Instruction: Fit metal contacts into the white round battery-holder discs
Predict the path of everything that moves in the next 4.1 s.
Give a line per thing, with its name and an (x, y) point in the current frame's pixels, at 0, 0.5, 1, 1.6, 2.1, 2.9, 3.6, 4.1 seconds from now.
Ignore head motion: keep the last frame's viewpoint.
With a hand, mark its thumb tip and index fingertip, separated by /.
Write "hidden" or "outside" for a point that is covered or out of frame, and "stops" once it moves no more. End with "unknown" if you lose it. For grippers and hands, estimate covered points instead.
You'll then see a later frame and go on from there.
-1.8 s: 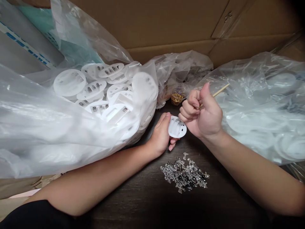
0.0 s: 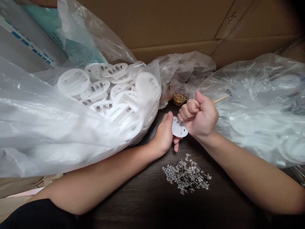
thin wooden stick: (208, 106) (203, 107) (204, 106) (214, 107) (210, 107) (205, 107) (211, 104) (205, 109)
left hand: (174, 111)/(178, 122) (176, 112)/(176, 121) (178, 115)/(176, 123) (176, 113)/(177, 123) (175, 112)/(177, 122) (179, 114)/(176, 123) stops
right hand: (199, 86)/(200, 112) (191, 92)/(196, 114) (191, 93)/(197, 113) (206, 90)/(206, 114) (199, 92)/(202, 115) (193, 93)/(197, 115) (200, 90)/(205, 113) (192, 94)/(196, 117)

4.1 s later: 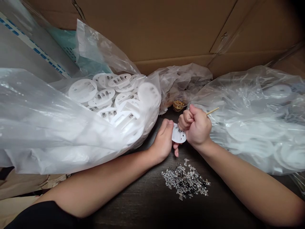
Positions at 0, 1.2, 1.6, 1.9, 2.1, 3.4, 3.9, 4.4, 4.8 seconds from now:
white round battery-holder disc: (179, 133) (175, 133) (178, 132) (182, 129) (185, 130) (184, 131) (179, 128) stops
thin wooden stick: (202, 116) (216, 128) (210, 153) (212, 141) (212, 157) (191, 132) (195, 164) (184, 166) (188, 161)
left hand: (175, 120)/(175, 128) (166, 117)/(175, 127) (174, 121)/(178, 124) (181, 127)/(181, 120) (186, 134)/(184, 129) (188, 133)/(181, 132) (180, 121)/(176, 127) (178, 120)/(176, 127) (175, 119)/(175, 128)
right hand: (189, 103)/(194, 123) (196, 120)/(194, 125) (184, 147)/(185, 128) (189, 130)/(189, 121) (193, 133)/(194, 130) (193, 131)/(187, 129) (192, 160)/(190, 161) (183, 165)/(182, 166) (188, 160)/(184, 162)

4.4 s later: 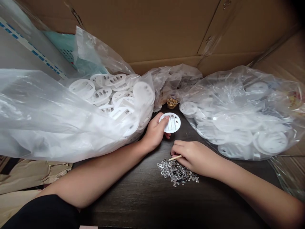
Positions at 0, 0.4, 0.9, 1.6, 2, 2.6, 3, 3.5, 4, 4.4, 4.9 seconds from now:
white round battery-holder disc: (170, 123) (170, 123) (170, 126) (172, 128) (169, 132) stops
thin wooden stick: (177, 157) (181, 152) (177, 154) (216, 121) (193, 120) (187, 136) (186, 138) (185, 139) (180, 144) (176, 146) (182, 137)
small silver metal contact: hidden hidden hidden (186, 121) (170, 123) (167, 126) stops
left hand: (170, 116)/(169, 122) (167, 115)/(168, 123) (165, 113)/(168, 124) (168, 116)/(174, 122) (160, 113)/(169, 129) (161, 116)/(170, 131) stops
right hand: (177, 156)/(176, 158) (181, 152)/(177, 154) (178, 153)/(179, 154) (188, 123)/(184, 122) (172, 122)/(169, 122) (171, 128)/(166, 124) (171, 128)/(168, 125) (172, 128)/(168, 124) (173, 130)/(170, 126) (172, 130)/(170, 123) (172, 130)/(169, 126)

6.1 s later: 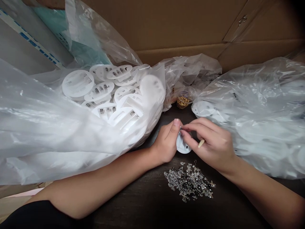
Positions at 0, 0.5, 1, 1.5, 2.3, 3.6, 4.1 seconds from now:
thin wooden stick: (202, 142) (203, 139) (193, 149) (202, 135) (209, 131) (231, 100) (215, 105)
left hand: (177, 119)/(182, 135) (177, 119)/(181, 136) (178, 119)/(183, 135) (180, 121)/(182, 137) (178, 120)/(183, 137) (185, 124)/(189, 135) (180, 117)/(185, 138)
right hand: (186, 132)/(183, 130) (185, 132)/(183, 129) (186, 135)/(183, 130) (188, 132)/(188, 132) (187, 131)/(189, 132) (223, 77)/(220, 118) (195, 95)/(206, 117)

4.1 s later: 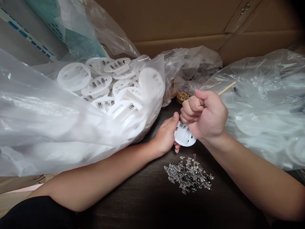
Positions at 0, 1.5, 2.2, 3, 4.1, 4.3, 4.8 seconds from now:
thin wooden stick: (214, 97) (210, 98) (197, 145) (192, 148) (203, 140) (201, 146) (216, 143)
small silver metal contact: hidden hidden (181, 126) hidden (183, 125) (182, 128) (192, 125)
left hand: (180, 111)/(184, 132) (180, 111)/(186, 134) (176, 115)/(184, 131) (182, 116)/(188, 128) stops
right hand: (195, 88)/(206, 110) (192, 93)/(202, 112) (186, 130)/(182, 121) (187, 129)/(186, 125) (187, 129)/(186, 126) (187, 132)/(183, 127) (193, 131)/(196, 129)

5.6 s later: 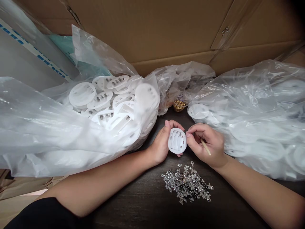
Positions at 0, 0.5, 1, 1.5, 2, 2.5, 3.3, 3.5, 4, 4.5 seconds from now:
white round battery-holder disc: (177, 141) (176, 140) (178, 143) (179, 144) (179, 145) (178, 144) (179, 144) (178, 144) (178, 143) (182, 144)
thin wooden stick: (205, 146) (209, 144) (200, 148) (200, 151) (200, 153) (194, 158) (194, 155) (192, 157) (192, 156) hidden
small silver metal contact: (186, 132) (189, 128) (179, 135) (178, 135) (178, 136) (177, 135) (178, 135) (177, 135) (176, 134) (179, 135)
left hand: (168, 120)/(183, 131) (167, 121)/(180, 131) (169, 124)/(180, 135) (171, 125)/(181, 137) (172, 125)/(182, 137) (170, 124)/(180, 137) (173, 125)/(180, 139) (172, 124)/(179, 139) (170, 123)/(181, 139) (175, 121)/(185, 138)
right hand: (188, 135)/(189, 134) (189, 132)/(190, 126) (181, 137)/(180, 133) (181, 138)/(180, 134) (180, 139)/(180, 135) (181, 140)/(179, 134) (181, 140)/(179, 134) (182, 141)/(178, 136) (180, 139)/(178, 136) (203, 122)/(198, 137)

